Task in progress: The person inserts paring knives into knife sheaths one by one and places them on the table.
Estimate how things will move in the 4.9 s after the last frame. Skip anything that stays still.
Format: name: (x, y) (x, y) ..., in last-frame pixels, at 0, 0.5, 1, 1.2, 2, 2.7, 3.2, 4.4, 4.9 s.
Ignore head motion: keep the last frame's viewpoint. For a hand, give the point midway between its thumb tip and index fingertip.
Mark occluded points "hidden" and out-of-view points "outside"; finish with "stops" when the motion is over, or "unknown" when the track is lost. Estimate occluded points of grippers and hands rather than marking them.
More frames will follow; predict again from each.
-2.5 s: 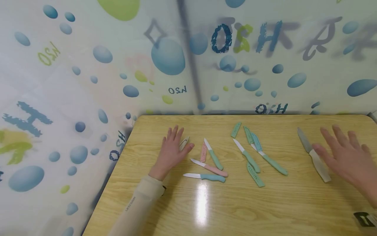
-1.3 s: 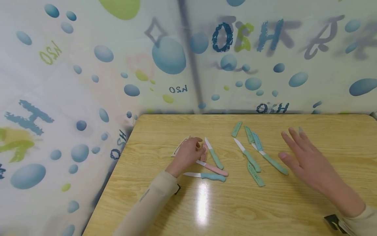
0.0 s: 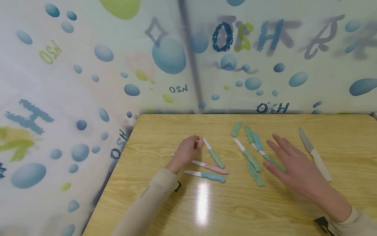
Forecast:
pink knife sheath: (200, 143) (192, 142) (186, 145) (184, 146) (181, 146) (181, 146) (187, 147) (205, 147) (212, 148)
pink-handled paring knife: (210, 167) (210, 167) (210, 167) (210, 167) (206, 166) (207, 166) (214, 166) (238, 167) (243, 167)
left hand: (198, 141) (191, 142) (183, 140) (180, 139) (176, 139) (176, 140) (182, 139) (200, 141) (207, 141)
right hand: (263, 153) (244, 158) (221, 163) (215, 163) (207, 166) (210, 168) (217, 170) (236, 169) (240, 170)

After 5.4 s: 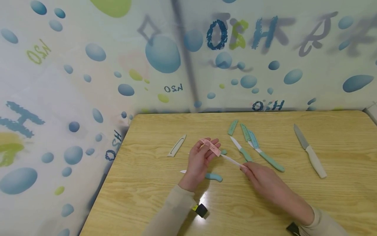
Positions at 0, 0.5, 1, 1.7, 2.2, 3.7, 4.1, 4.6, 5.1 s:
pink knife sheath: (212, 147) (214, 148) (215, 148) (220, 149) (221, 150) (225, 152) (228, 153) (229, 153) (231, 155)
left hand: (207, 141) (209, 141) (211, 142) (215, 143) (217, 144) (222, 146) (224, 147) (226, 148) (227, 150)

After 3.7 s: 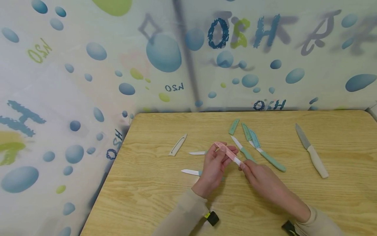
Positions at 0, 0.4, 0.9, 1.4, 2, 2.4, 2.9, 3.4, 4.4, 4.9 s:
pink knife sheath: (226, 151) (229, 152) (230, 153) (232, 154) (236, 154) (252, 147) (274, 139) (281, 136) (287, 138) (286, 138)
pink-handled paring knife: (242, 165) (241, 165) (242, 164) (243, 165) (249, 165) (263, 161) (282, 151) (288, 148) (292, 149) (293, 152)
left hand: (223, 146) (225, 147) (227, 147) (228, 149) (232, 150) (225, 149) (216, 147) (206, 144) (199, 145) (193, 140)
right hand: (238, 168) (238, 167) (237, 166) (240, 167) (245, 166) (259, 161) (278, 153) (285, 153) (290, 156) (293, 149)

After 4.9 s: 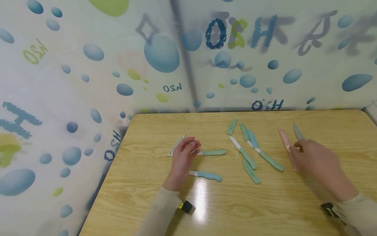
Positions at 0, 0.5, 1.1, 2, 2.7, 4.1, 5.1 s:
cream knife sheath: (176, 146) (176, 146) (176, 146) (179, 141) (177, 142) (186, 142) (192, 145)
cream-handled steel knife: (300, 136) (300, 136) (300, 136) (300, 136) (300, 136) (308, 151) (311, 147)
left hand: (192, 141) (183, 135) (180, 134) (176, 139) (176, 143) (187, 136) (192, 140)
right hand: (291, 149) (295, 147) (294, 149) (299, 154) (300, 153) (311, 161) (316, 151)

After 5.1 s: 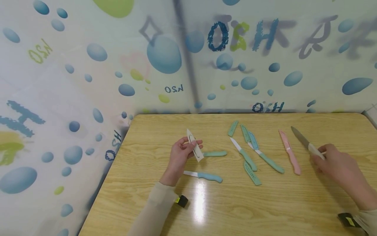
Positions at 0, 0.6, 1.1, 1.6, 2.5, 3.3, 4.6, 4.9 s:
cream knife sheath: (195, 146) (199, 147) (205, 149) (210, 150) (211, 148) (212, 148) (215, 150) (215, 150)
cream-handled steel knife: (312, 148) (300, 141) (284, 148) (273, 158) (262, 169) (260, 169) (249, 167) (247, 167)
left hand: (193, 140) (196, 141) (201, 142) (206, 143) (205, 140) (205, 141) (212, 143) (212, 143)
right hand: (316, 153) (302, 145) (285, 155) (272, 161) (265, 173) (262, 175) (251, 172) (249, 172)

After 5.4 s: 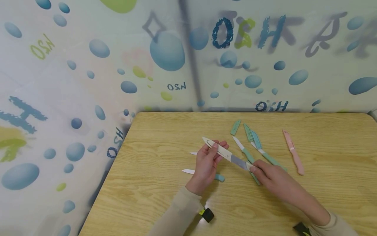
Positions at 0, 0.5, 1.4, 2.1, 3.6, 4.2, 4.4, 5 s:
cream knife sheath: (219, 149) (219, 149) (220, 150) (224, 151) (273, 127) (276, 133) stops
cream-handled steel knife: (249, 167) (247, 166) (245, 164) (242, 161) (282, 145) (283, 148) stops
left hand: (215, 143) (216, 143) (217, 144) (220, 144) (209, 144) (198, 140) (192, 138) (185, 140)
right hand: (249, 171) (247, 170) (244, 167) (241, 164) (279, 152) (281, 151) (282, 148) (279, 150)

